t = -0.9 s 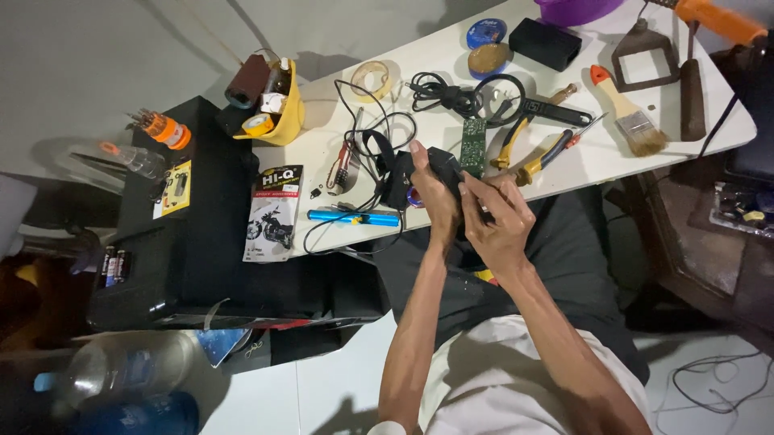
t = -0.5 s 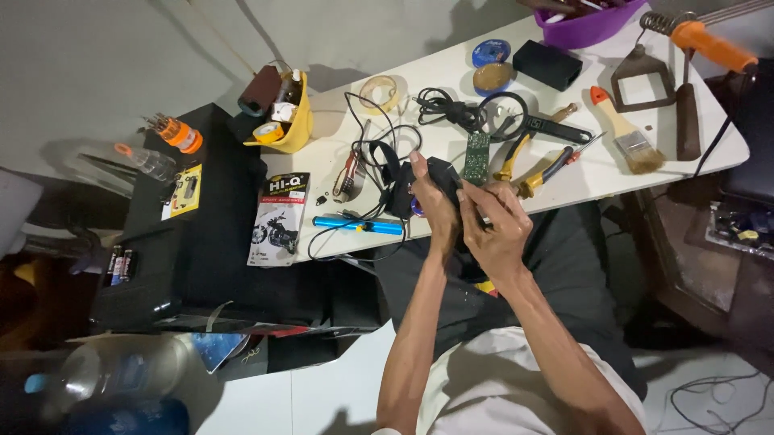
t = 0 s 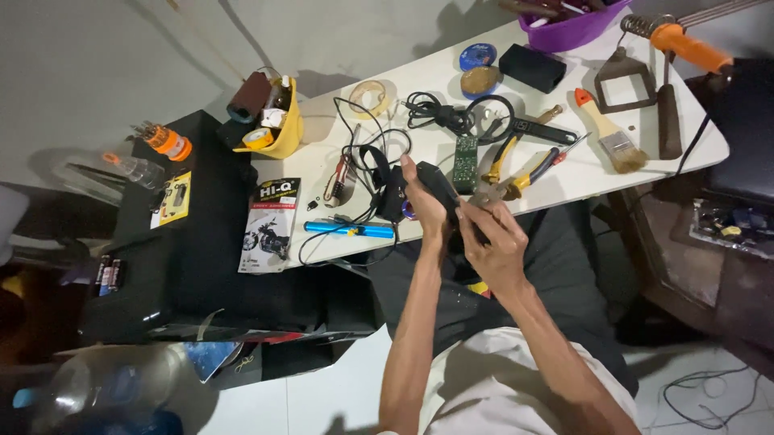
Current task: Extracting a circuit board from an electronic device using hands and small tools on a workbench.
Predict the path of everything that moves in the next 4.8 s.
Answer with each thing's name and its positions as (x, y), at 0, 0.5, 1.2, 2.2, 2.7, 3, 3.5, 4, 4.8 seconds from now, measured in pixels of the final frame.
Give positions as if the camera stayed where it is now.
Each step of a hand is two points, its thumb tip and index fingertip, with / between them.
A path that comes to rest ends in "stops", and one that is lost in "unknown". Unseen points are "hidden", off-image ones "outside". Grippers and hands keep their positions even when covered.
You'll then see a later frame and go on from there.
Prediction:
black plastic adapter casing: (438, 188) (435, 185) (430, 188) (424, 189) (416, 193) (416, 197) (424, 201) (431, 198) (453, 208)
small dark-handled knife: (473, 225) (469, 220) (468, 228) (472, 236) (472, 247) (471, 251) (497, 258) (495, 251) (493, 241)
left hand: (407, 159)/(442, 187) (407, 160)/(435, 190) (398, 158)/(432, 179) (381, 159)/(424, 176) (365, 160)/(414, 177) (363, 163)/(413, 180) (375, 168)/(417, 184) (396, 161)/(437, 182) (441, 163)/(461, 204)
right hand: (461, 205)/(462, 204) (449, 200)/(451, 193) (449, 214)/(453, 206) (460, 212)/(459, 215) (458, 225)/(460, 232) (453, 234)/(453, 229) (479, 243)/(477, 237) (457, 268)/(456, 266) (476, 239)/(482, 226)

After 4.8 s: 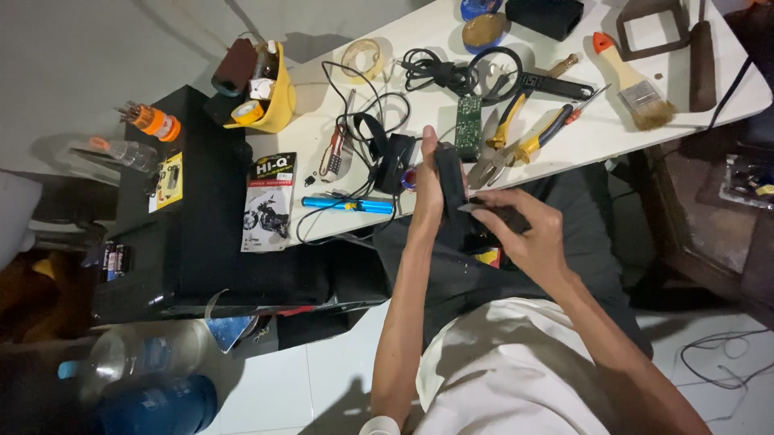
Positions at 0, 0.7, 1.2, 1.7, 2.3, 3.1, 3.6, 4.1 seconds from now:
small dark-handled knife: (493, 214) (488, 161) (481, 161) (471, 181) (472, 208) (468, 218) (472, 204) (505, 183)
left hand: (436, 131)/(458, 175) (455, 122)/(483, 165) (449, 123)/(473, 158) (449, 136)/(453, 127) (443, 132)/(454, 133) (447, 134)/(444, 121) (431, 129)/(453, 132) (403, 134)/(443, 168)
right hand: (474, 213)/(481, 198) (469, 160)/(471, 148) (465, 158)/(464, 150) (452, 181)/(452, 173) (450, 215)/(451, 210) (448, 228)/(448, 223) (450, 213)/(450, 203) (494, 183)/(495, 171)

